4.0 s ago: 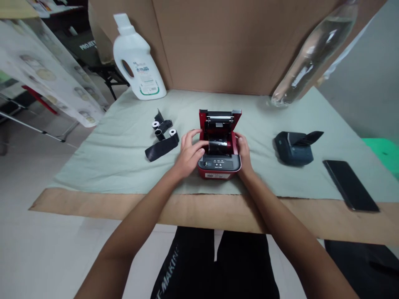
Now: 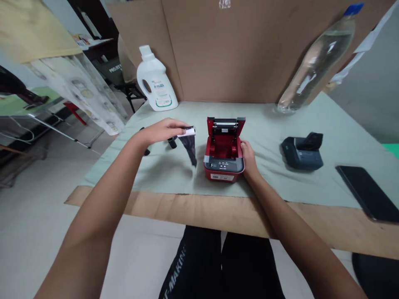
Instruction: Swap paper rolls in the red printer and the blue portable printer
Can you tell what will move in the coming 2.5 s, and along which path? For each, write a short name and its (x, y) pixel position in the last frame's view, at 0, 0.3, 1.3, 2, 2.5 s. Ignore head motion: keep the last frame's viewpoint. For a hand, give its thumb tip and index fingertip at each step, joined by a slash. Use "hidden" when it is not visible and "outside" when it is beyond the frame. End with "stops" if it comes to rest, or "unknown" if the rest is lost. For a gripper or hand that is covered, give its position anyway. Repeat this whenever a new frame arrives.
white paper roll with long black tail: (186, 133) (219, 129) (223, 152) (224, 160) (223, 153)
left hand: (187, 133)/(192, 132) (216, 131)/(222, 135) (228, 145)/(226, 152) (215, 161)/(222, 160) (208, 152)/(209, 135)
right hand: (242, 141)/(235, 143) (242, 141)/(235, 143) (244, 134)/(245, 120) (240, 146)/(239, 136) (239, 154)/(238, 129)

